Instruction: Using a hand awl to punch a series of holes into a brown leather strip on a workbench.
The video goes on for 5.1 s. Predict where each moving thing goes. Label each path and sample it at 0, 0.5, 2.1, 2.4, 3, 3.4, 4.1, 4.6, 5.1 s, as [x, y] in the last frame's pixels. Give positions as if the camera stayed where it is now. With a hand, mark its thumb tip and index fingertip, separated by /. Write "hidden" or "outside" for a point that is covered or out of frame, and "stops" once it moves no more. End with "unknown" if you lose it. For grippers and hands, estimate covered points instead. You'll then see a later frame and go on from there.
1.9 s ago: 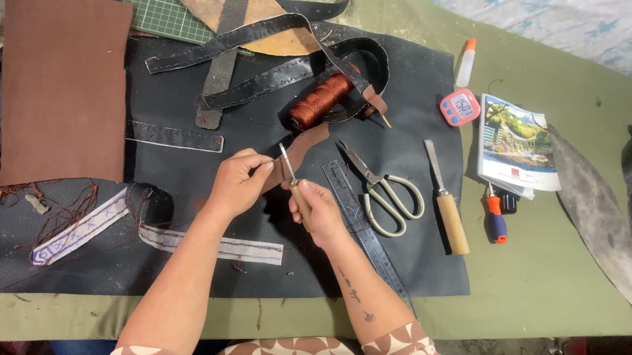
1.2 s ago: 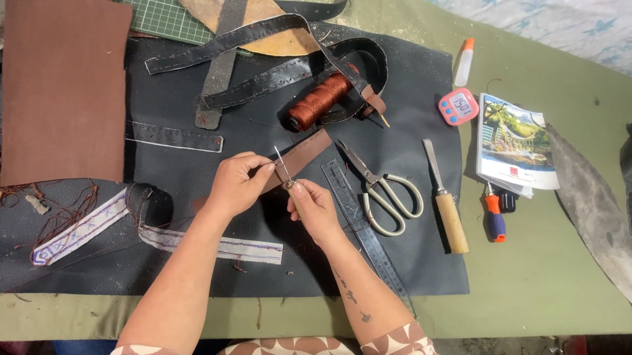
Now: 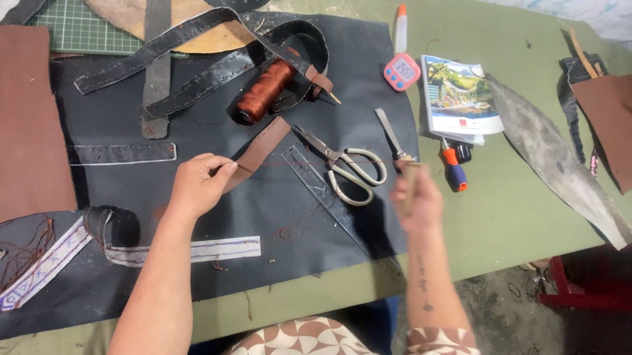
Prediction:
wooden-handled awl: [410, 173] [530, 203] hidden [435, 168] [260, 180] [266, 175] [293, 156] [291, 155] [272, 159]
brown leather strip: [237, 171] [233, 175] [204, 163] [206, 165] [242, 169] [249, 183] [245, 171] [244, 168] [236, 175]
length of brown thread: [296, 187] [381, 178] [297, 217] [286, 215] [314, 221] [384, 252] stops
left hand: [229, 162]/[237, 165] [232, 167]/[238, 172] [195, 156]/[198, 154] [198, 155]/[201, 152] [230, 162]/[231, 157] [230, 163]/[228, 147] [236, 169]/[239, 167] [232, 171]/[238, 163] [227, 176]/[238, 170]
right hand: [422, 169]/[404, 162] [550, 199]/[524, 194] [577, 317]/[565, 303] [412, 176]/[423, 168] [239, 196]/[252, 168] [252, 196]/[256, 186] [280, 172]/[272, 154] [277, 163]/[272, 149] [276, 165]/[264, 149]

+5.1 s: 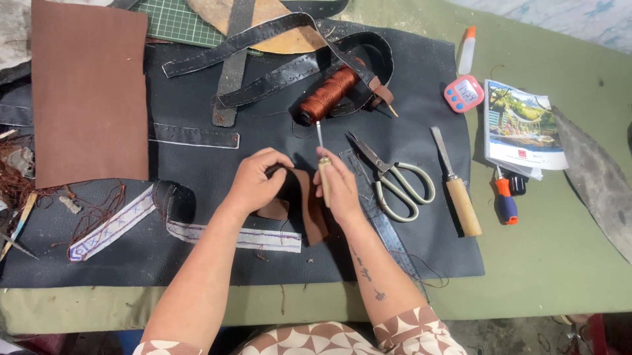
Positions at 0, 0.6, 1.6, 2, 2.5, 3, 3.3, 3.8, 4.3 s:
wooden-handled awl: [324, 161] [308, 175] [307, 178] [322, 170] [337, 165] [336, 169] [341, 171] [340, 165] [359, 161]
brown leather strip: [289, 171] [297, 187] [289, 188] [288, 177] [305, 173] [321, 161] [304, 173] [292, 162] [295, 162]
length of brown thread: [425, 268] [429, 264] [424, 263] [274, 158] [273, 156] [293, 180] [304, 192] [319, 210] [315, 207]
left hand: [282, 171]/[293, 166] [300, 173]/[303, 169] [298, 173]/[300, 174] [243, 137]/[245, 140] [234, 140]/[227, 135] [315, 175]/[308, 162] [311, 182]/[313, 170] [280, 162]/[281, 158] [282, 162]/[286, 157]
right hand: [327, 167]/[318, 150] [311, 179]/[306, 157] [293, 193]/[298, 166] [306, 180]/[313, 156] [319, 176]/[327, 154] [322, 173]/[334, 152] [321, 173]/[333, 153] [320, 174]/[327, 156] [338, 162]/[353, 144]

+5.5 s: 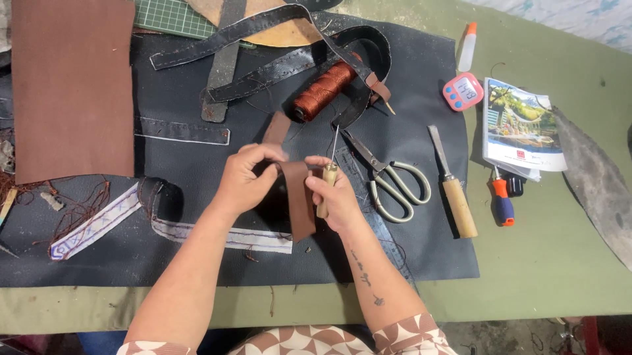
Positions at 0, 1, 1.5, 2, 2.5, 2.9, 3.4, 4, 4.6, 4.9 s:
wooden-handled awl: [331, 169] [283, 191] [281, 192] [281, 192] [282, 193] [282, 191] [284, 192] [278, 191] [273, 190] [269, 189]
brown leather strip: [282, 165] [255, 169] [257, 169] [257, 170] [256, 170] [259, 168] [262, 168] [270, 164] [269, 160] [267, 159]
left hand: [275, 166]/[283, 162] [246, 159]/[256, 158] [245, 161]/[258, 158] [245, 163]/[258, 158] [244, 163]/[258, 157] [246, 167]/[262, 160] [247, 167]/[261, 156] [259, 164]/[260, 162] [257, 162]/[253, 161] [254, 160]/[251, 159]
right hand: [307, 179]/[310, 162] [283, 199]/[280, 178] [282, 198]/[277, 179] [282, 198]/[277, 179] [283, 198]/[276, 179] [285, 198]/[277, 179] [288, 202]/[283, 181] [281, 199]/[274, 180] [274, 198]/[267, 178] [273, 198]/[265, 176]

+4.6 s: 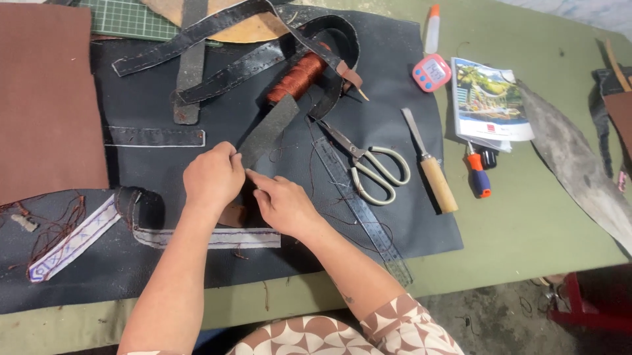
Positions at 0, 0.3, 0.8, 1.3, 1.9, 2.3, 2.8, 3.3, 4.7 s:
wooden-handled awl: [255, 184] [251, 184] [249, 185] [250, 182] [245, 184] [246, 189] [271, 185] [264, 182] [265, 181]
left hand: [237, 158]/[232, 159] [233, 157]/[230, 157] [231, 156]/[228, 156] [230, 154]/[228, 155] [230, 153]/[229, 156] [231, 154]/[230, 159] [253, 163]/[241, 134] [238, 156]/[241, 152] [234, 159]/[233, 154]
right hand: [256, 192]/[248, 173] [256, 192]/[246, 172] [248, 186]/[239, 170] [243, 183]/[237, 167] [241, 188]/[235, 168] [242, 191]/[231, 170] [270, 187]/[261, 170] [266, 190]/[260, 167] [267, 185]/[261, 177]

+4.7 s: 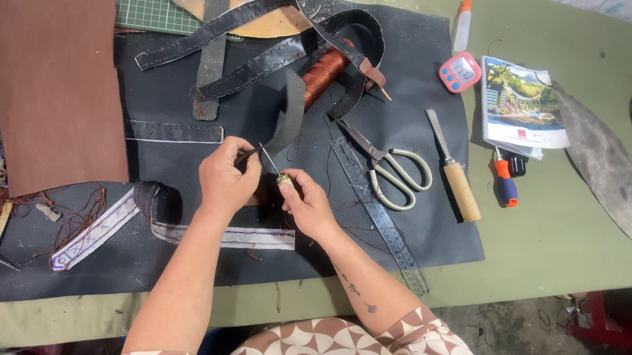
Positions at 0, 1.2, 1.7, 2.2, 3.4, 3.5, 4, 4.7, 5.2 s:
wooden-handled awl: [282, 179] [272, 181] [271, 183] [285, 177] [288, 178] [287, 179] [281, 183] [271, 194] [268, 195]
brown leather strip: [264, 151] [262, 152] [268, 157] [272, 163] [278, 159] [281, 160] [273, 164] [262, 171] [259, 172]
left hand: [252, 156]/[252, 151] [254, 150]/[258, 151] [259, 156]/[261, 158] [266, 149]/[276, 156] [268, 160]/[264, 164] [266, 158]/[262, 162] [268, 156]/[277, 164] [244, 140]/[244, 140] [243, 140]/[244, 140]
right hand: [284, 184]/[279, 175] [278, 190]/[270, 167] [274, 187]/[266, 167] [287, 182]/[279, 172] [286, 180]/[282, 173] [286, 181]/[282, 174] [275, 187]/[272, 181] [267, 198]/[262, 182] [265, 201]/[261, 184]

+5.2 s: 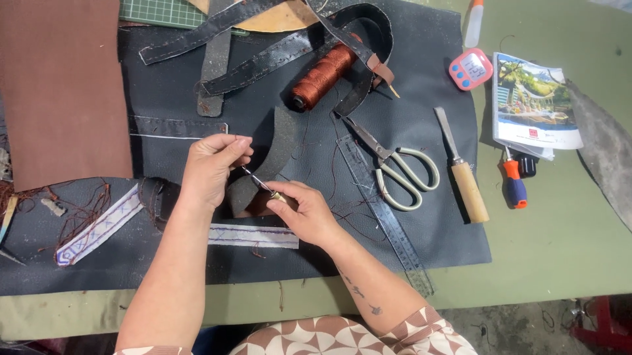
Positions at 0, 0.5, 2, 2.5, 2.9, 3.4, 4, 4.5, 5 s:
wooden-handled awl: [273, 194] [292, 178] [282, 182] [279, 186] [281, 184] [281, 189] [277, 191] [273, 192] [272, 188]
brown leather strip: [264, 172] [285, 155] [276, 153] [268, 154] [266, 156] [263, 162] [258, 163] [254, 169] [256, 170]
left hand: [248, 139]/[248, 138] [267, 151]/[259, 141] [263, 148]/[264, 151] [248, 146]/[250, 149] [247, 146]/[249, 149] [250, 146]/[255, 151] [251, 150]/[253, 155] stops
right hand: [269, 201]/[265, 184] [287, 183]/[285, 166] [282, 185]/[275, 176] [275, 190]/[272, 178] [278, 191]/[275, 177] [275, 194]/[273, 183] [273, 196]/[265, 175] [273, 196]/[261, 176] [269, 197]/[266, 172]

